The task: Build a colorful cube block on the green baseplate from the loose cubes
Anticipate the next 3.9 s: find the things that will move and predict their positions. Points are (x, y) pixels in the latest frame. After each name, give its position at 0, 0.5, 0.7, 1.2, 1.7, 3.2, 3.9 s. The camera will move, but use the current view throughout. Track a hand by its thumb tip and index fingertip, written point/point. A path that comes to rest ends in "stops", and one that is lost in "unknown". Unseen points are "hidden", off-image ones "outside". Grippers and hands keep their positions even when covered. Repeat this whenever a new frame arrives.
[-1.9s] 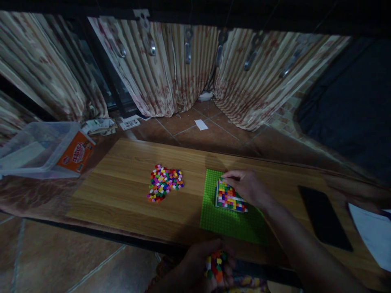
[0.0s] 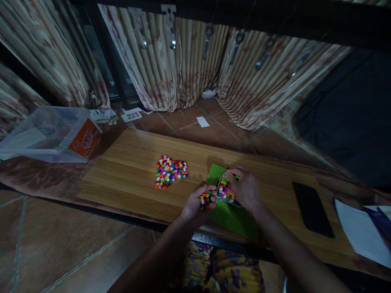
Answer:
handful of small colorful cubes: (206, 199) (203, 202) (204, 207) (203, 212) (201, 204) (212, 215) (203, 197)
left hand: (208, 186)/(214, 189) (204, 188)/(210, 190) (205, 193)/(211, 195) (201, 197)/(209, 195) (199, 195)/(210, 193) (220, 201)/(218, 209) (210, 191)/(210, 196)
right hand: (227, 172)/(224, 176) (240, 218)/(241, 208) (237, 227)/(236, 219) (231, 226)/(226, 220) (198, 216)/(196, 211) (222, 205)/(217, 199) (236, 183)/(232, 181)

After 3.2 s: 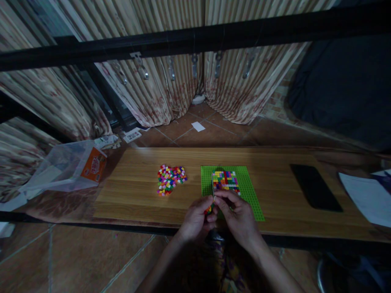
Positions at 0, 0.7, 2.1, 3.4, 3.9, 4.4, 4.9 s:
handful of small colorful cubes: (210, 209) (201, 196) (196, 199) stops
left hand: (214, 196)/(215, 203) (206, 188)/(207, 194) (200, 188)/(204, 195) (203, 188)/(206, 196) stops
right hand: (217, 199)/(213, 194) (227, 176)/(224, 175) (215, 171)/(214, 174) (209, 190)/(206, 193) (225, 171)/(221, 172) (221, 170)/(216, 173) (219, 169)/(217, 176)

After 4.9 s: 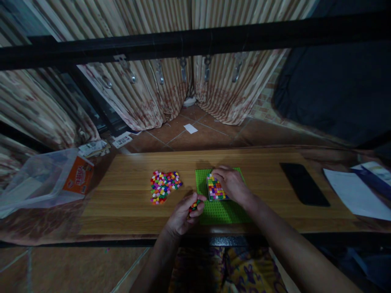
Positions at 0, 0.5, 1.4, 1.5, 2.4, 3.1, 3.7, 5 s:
right hand: (214, 173)/(212, 180) (213, 187)/(208, 184) (199, 197)/(198, 203) (200, 197)/(198, 202) (218, 174)/(216, 175) (217, 175)/(214, 177) (223, 181)/(219, 175) (224, 180)/(221, 180)

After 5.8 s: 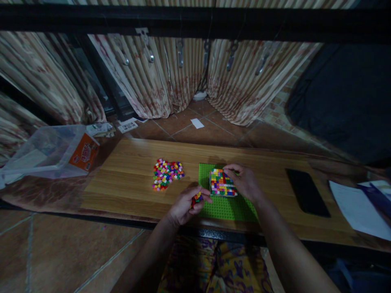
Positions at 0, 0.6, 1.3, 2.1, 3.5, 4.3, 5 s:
left hand: (202, 187)/(208, 193) (203, 187)/(209, 193) (195, 181)/(208, 194) (197, 182)/(202, 196) (201, 189)/(203, 194) stops
right hand: (225, 169)/(222, 171) (223, 170)/(219, 172) (222, 188)/(217, 184) (203, 193)/(199, 194) (237, 179)/(233, 176) (225, 172)/(224, 169) (223, 172)/(222, 169)

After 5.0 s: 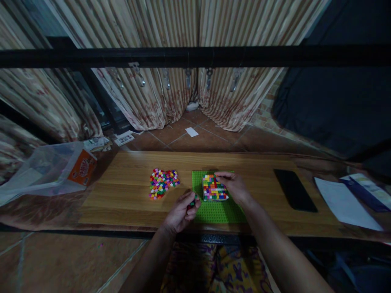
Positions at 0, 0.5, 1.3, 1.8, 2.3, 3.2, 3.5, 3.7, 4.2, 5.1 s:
right hand: (216, 177)/(215, 174) (211, 192)/(207, 187) (212, 192)/(211, 190) (222, 188)/(218, 184) (233, 186)/(231, 184) (236, 184)/(232, 179) (230, 177)/(226, 174) (223, 175)/(220, 172) (220, 176)/(217, 174) (219, 176)/(214, 177)

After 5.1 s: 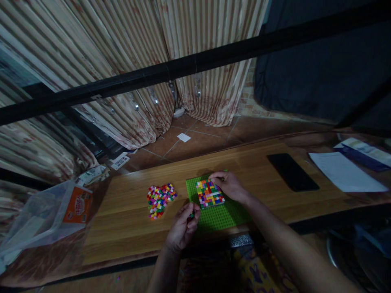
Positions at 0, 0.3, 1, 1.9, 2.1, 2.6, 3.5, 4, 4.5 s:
handful of small colorful cubes: (191, 216) (192, 215) (189, 222) (180, 216) (185, 215) (186, 217) stops
left hand: (193, 204)/(197, 209) (193, 203)/(198, 208) (184, 206)/(187, 206) (179, 205)/(181, 202) (184, 204)/(186, 203) (186, 204)/(189, 203) (179, 204)/(185, 202) (174, 206)/(186, 199) (173, 206)/(186, 199)
right hand: (212, 179)/(208, 181) (212, 179)/(208, 181) (198, 232)/(195, 228) (221, 184)/(216, 183) (217, 178)/(212, 177) (215, 179)/(209, 174) (220, 183)/(217, 174) (191, 228)/(187, 226) (196, 225)/(190, 221)

